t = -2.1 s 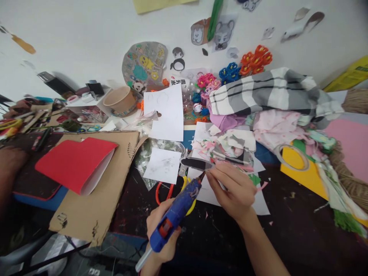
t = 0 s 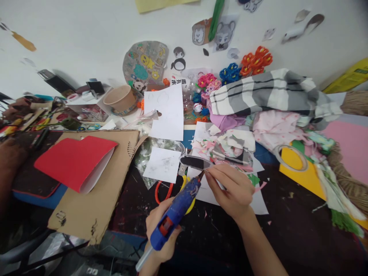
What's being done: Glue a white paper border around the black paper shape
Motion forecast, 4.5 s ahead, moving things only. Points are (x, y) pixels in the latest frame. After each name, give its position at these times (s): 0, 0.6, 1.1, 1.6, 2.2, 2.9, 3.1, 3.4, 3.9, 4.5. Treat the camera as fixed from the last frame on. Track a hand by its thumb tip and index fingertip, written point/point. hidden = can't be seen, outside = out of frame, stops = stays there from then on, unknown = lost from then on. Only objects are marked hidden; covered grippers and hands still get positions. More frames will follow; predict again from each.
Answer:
blue hot glue gun: hidden hidden (150, 190) (161, 179) (144, 216) stops
black paper shape with white border: (195, 163) (195, 161) (201, 152) (207, 150) (211, 169) (207, 170) (207, 170) (206, 172) (205, 172) (211, 160)
right hand: (207, 173)/(204, 175) (208, 173)/(205, 174) (213, 168)/(209, 171) (217, 168)/(212, 169) (224, 193)/(220, 203) (220, 194)/(216, 202) (220, 195)/(216, 203) (218, 194)/(215, 202) (217, 193)/(213, 199) (220, 183)/(218, 191)

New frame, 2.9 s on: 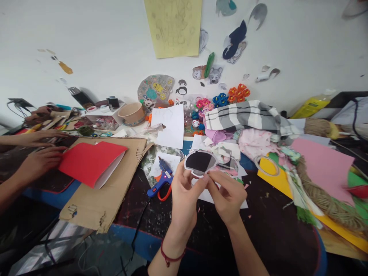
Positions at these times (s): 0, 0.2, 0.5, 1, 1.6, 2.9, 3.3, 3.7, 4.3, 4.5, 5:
black paper shape with white border: (199, 162) (199, 162) (198, 164) (198, 164) (202, 158) (210, 150) (219, 139) (220, 118) (214, 121) (214, 125) (211, 129)
left hand: (209, 175)/(198, 158) (207, 174)/(192, 157) (206, 174)/(193, 157) (207, 173)/(194, 156) (197, 163)/(199, 161) (205, 154)/(204, 160) (214, 142)/(213, 148) (216, 121)/(215, 129) (202, 118)/(207, 130) (209, 133)/(209, 124) (208, 146)/(214, 140)
right hand: (207, 179)/(204, 181) (207, 179)/(204, 182) (206, 179)/(204, 182) (206, 179)/(203, 180) (209, 174)/(206, 178) (215, 162)/(214, 171) (227, 151)/(225, 156) (245, 118)/(240, 114) (227, 127)/(220, 128) (223, 131)/(218, 130) (223, 140)/(217, 138)

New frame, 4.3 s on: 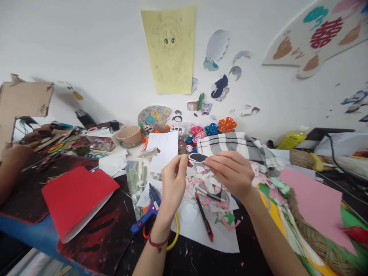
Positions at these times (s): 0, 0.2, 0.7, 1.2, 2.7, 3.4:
black paper shape with white border: (198, 158) (196, 164) (194, 167) (197, 172) (191, 191) (191, 193)
left hand: (187, 155)/(192, 165) (191, 171)/(191, 164) (191, 183)/(195, 180) (191, 190)/(193, 190) (153, 221)/(148, 211) (148, 216)/(147, 206)
right hand: (209, 164)/(203, 166) (206, 169)/(201, 168) (205, 178)/(199, 176) (209, 185)/(199, 183) (206, 202)/(196, 201) (197, 205)/(190, 205)

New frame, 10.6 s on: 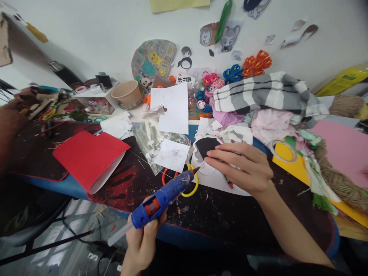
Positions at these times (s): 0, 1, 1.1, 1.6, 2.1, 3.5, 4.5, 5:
left hand: (151, 215)/(148, 201) (151, 215)/(149, 202) (150, 215)/(148, 202) (150, 216)/(149, 203) (150, 217)/(150, 201) (148, 216)/(149, 201) (151, 221)/(148, 207) (154, 219)/(154, 206)

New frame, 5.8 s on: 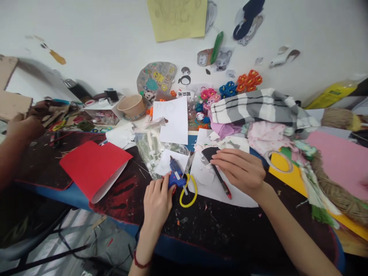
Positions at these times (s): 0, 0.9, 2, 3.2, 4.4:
blue hot glue gun: (175, 175) (188, 168) stops
black paper shape with white border: (210, 154) (222, 149) (309, 94) (300, 100) (299, 107)
left hand: (173, 186)/(170, 174) (212, 171)/(201, 155) (291, 91)/(284, 95) (271, 90)/(267, 94) (265, 95)/(269, 104)
right hand: (219, 162)/(212, 164) (235, 166)/(222, 162) (299, 97)/(294, 93) (288, 105)/(288, 102) (284, 112)/(287, 114)

